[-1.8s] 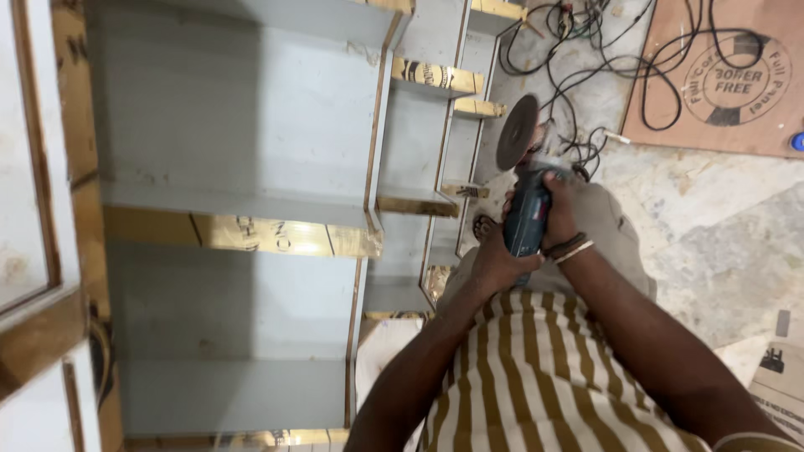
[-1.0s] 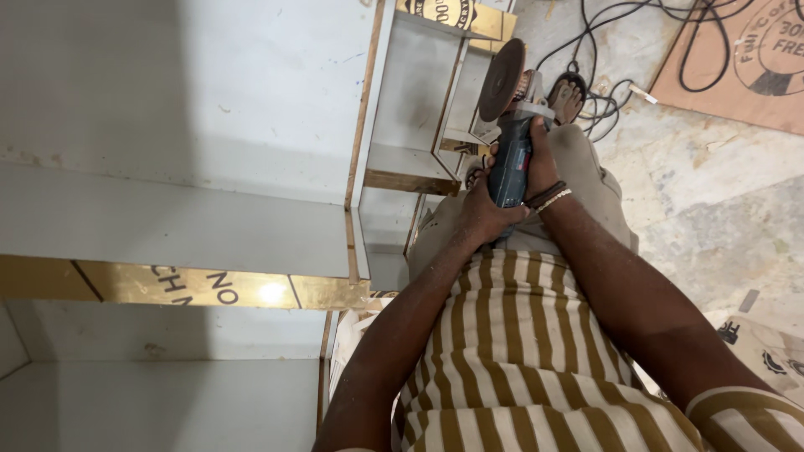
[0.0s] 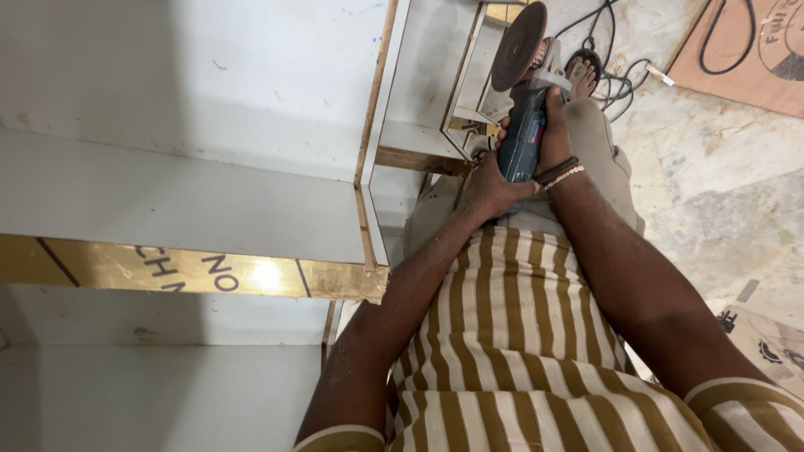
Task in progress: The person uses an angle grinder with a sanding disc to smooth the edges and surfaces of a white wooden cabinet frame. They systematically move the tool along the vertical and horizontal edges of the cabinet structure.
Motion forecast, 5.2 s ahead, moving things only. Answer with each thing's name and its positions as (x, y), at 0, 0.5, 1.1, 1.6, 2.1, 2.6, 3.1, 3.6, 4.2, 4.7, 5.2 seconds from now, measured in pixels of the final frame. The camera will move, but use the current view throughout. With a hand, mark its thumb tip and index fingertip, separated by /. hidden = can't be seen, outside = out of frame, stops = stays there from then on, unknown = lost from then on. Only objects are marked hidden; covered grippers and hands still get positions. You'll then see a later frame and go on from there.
blue angle grinder with sanding disc: (528, 105) (545, 121) (539, 100) (536, 96) (535, 94) (533, 96) (534, 95) (532, 96) stops
left hand: (536, 189)/(497, 161) (536, 212)/(509, 175) (538, 185)/(501, 144) (532, 180)/(504, 148) (529, 179)/(502, 146) stops
right hand: (561, 87)/(514, 108) (574, 122)/(519, 121) (564, 102)/(522, 103) (559, 98)/(517, 100) (557, 96)/(517, 98) (556, 98)/(516, 100) (557, 97)/(516, 99) (553, 97)/(515, 102) stops

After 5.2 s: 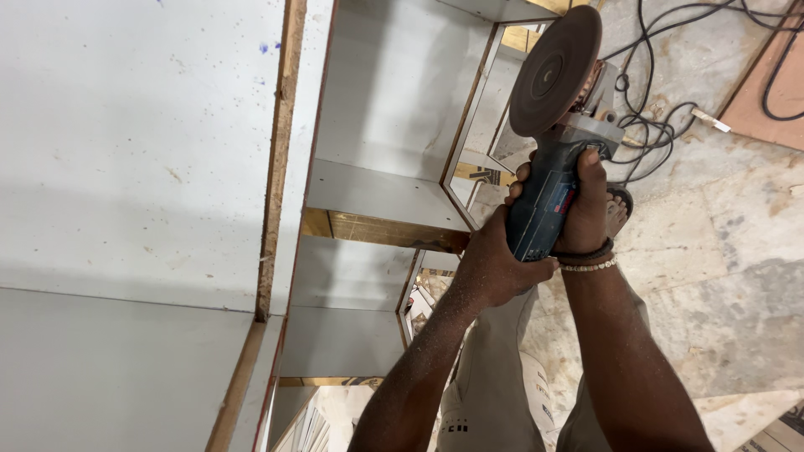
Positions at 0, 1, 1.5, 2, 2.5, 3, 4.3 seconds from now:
blue angle grinder with sanding disc: (560, 149) (561, 166) (559, 150) (558, 149) (552, 166) (566, 204) (498, 223)
left hand: (557, 269)/(517, 216) (566, 279)/(520, 217) (561, 272)/(518, 212) (560, 268)/(513, 213) (563, 280)/(517, 222) (576, 307)/(538, 258) (527, 344)/(503, 315)
right hand: (598, 154)/(535, 155) (597, 169)/(534, 171) (595, 156)/(534, 162) (595, 152)/(533, 156) (588, 167)/(531, 173) (600, 203)/(542, 206) (553, 217)/(475, 216)

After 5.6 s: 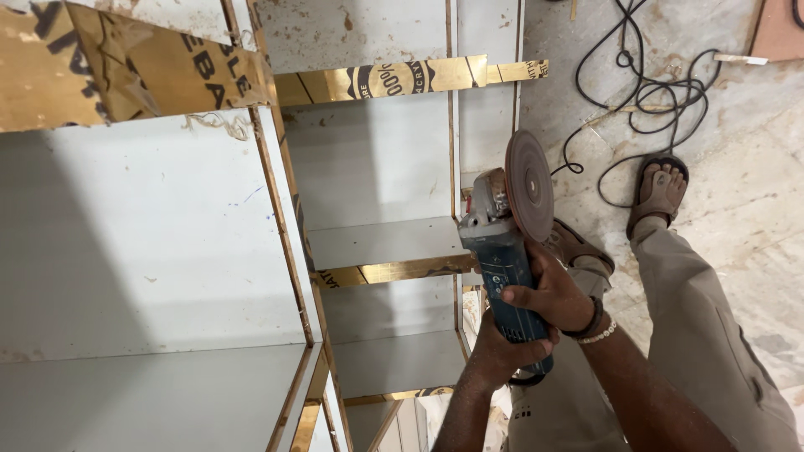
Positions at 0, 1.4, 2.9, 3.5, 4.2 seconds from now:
blue angle grinder with sanding disc: (502, 249) (454, 186) (546, 254) (488, 230) (457, 197)
left hand: (547, 344)/(545, 320) (478, 278)/(453, 243) (552, 267)/(545, 258) (498, 233)/(482, 225) (459, 196)/(448, 189)
right hand: (506, 294)/(499, 237) (426, 236)/(435, 219) (533, 309)/(537, 269) (472, 284)/(472, 253) (437, 246)/(442, 222)

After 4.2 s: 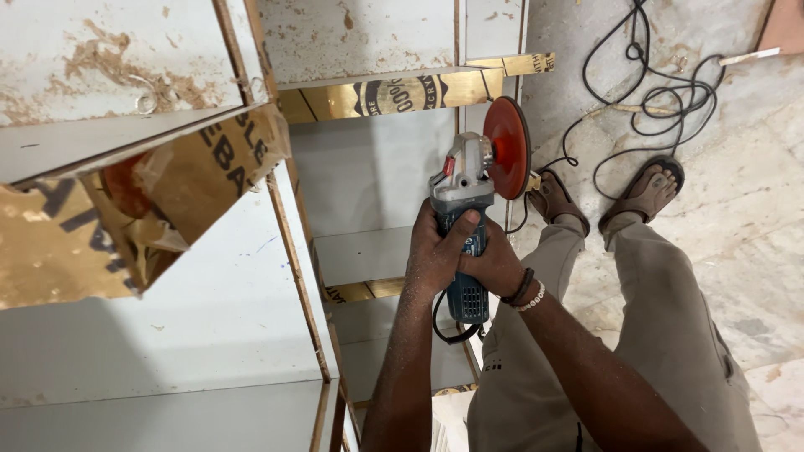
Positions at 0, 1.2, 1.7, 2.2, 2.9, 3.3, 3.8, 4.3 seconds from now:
blue angle grinder with sanding disc: (467, 207) (468, 211) (465, 206) (468, 205) (653, 235) (763, 256) outside outside
left hand: (473, 212)/(458, 199) (475, 217)/(458, 204) (473, 212)/(458, 202) (475, 213)/(460, 204) (522, 188)/(521, 182) (443, 104)/(458, 112) (579, 117)/(538, 120) outside
right hand: (447, 257)/(450, 230) (451, 259)/(453, 234) (446, 256)/(448, 226) (451, 255)/(455, 229) (619, 289)/(601, 259) (717, 300)/(697, 270) outside outside

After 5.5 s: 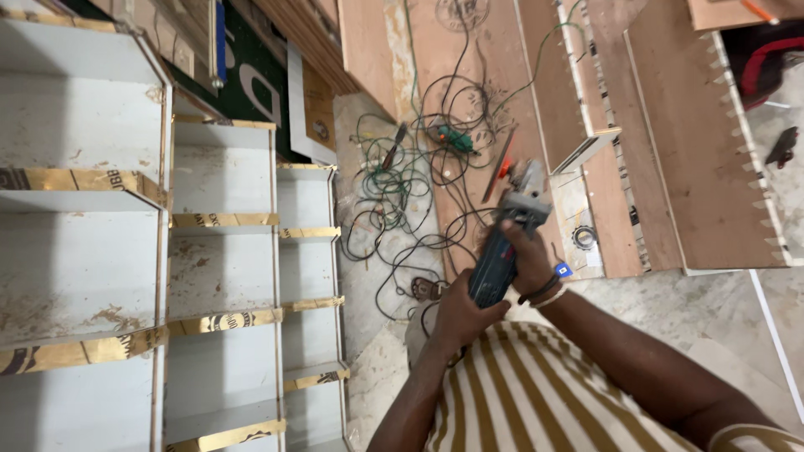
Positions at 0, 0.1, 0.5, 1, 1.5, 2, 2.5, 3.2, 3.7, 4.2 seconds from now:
blue angle grinder with sanding disc: (510, 229) (504, 214) (446, 173) (343, 155) (305, 165) (300, 237) (398, 321) (379, 290) (370, 300) (372, 294)
left hand: (511, 305)/(483, 280) (500, 290)/(477, 265) (448, 251)/(427, 226) (358, 209)/(361, 209) (341, 150)/(356, 166) (323, 211)/(329, 216) (393, 280)/(400, 285) (354, 269)/(366, 262) (342, 280)/(356, 271) (342, 275)/(355, 265)
right hand: (510, 224)/(496, 225) (512, 207)/(491, 212) (452, 163)/(439, 173) (339, 133)/(343, 168) (291, 156)/(319, 174) (286, 237)/(309, 240) (280, 283)/(279, 282) (272, 299)/(273, 304) (274, 303)/(271, 307) (283, 323)/(273, 330)

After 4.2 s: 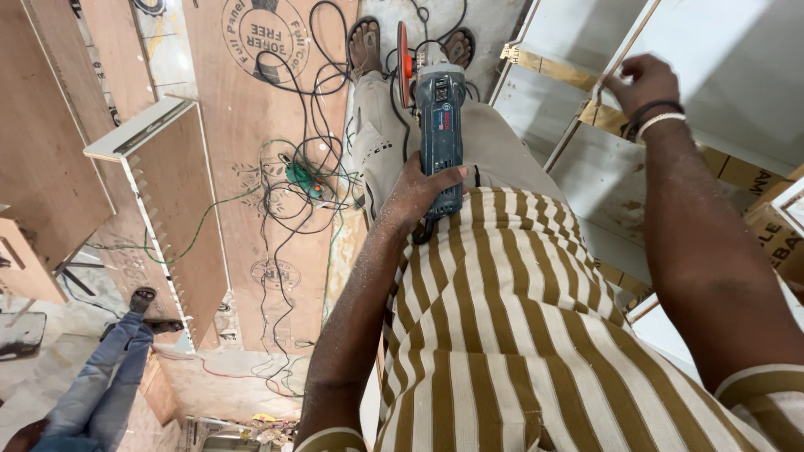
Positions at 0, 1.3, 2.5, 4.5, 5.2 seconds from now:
blue angle grinder with sanding disc: (438, 110) (337, 143) (262, 155) (396, 177) (466, 207)
left hand: (463, 170)/(445, 159) (339, 195)/(337, 183) (267, 218)/(262, 192) (401, 245)/(393, 219) (457, 293)/(447, 243)
right hand: (603, 79)/(624, 72) (518, 217)/(518, 224) (473, 246)/(475, 246) (400, 371)/(389, 391) (477, 214)/(456, 209)

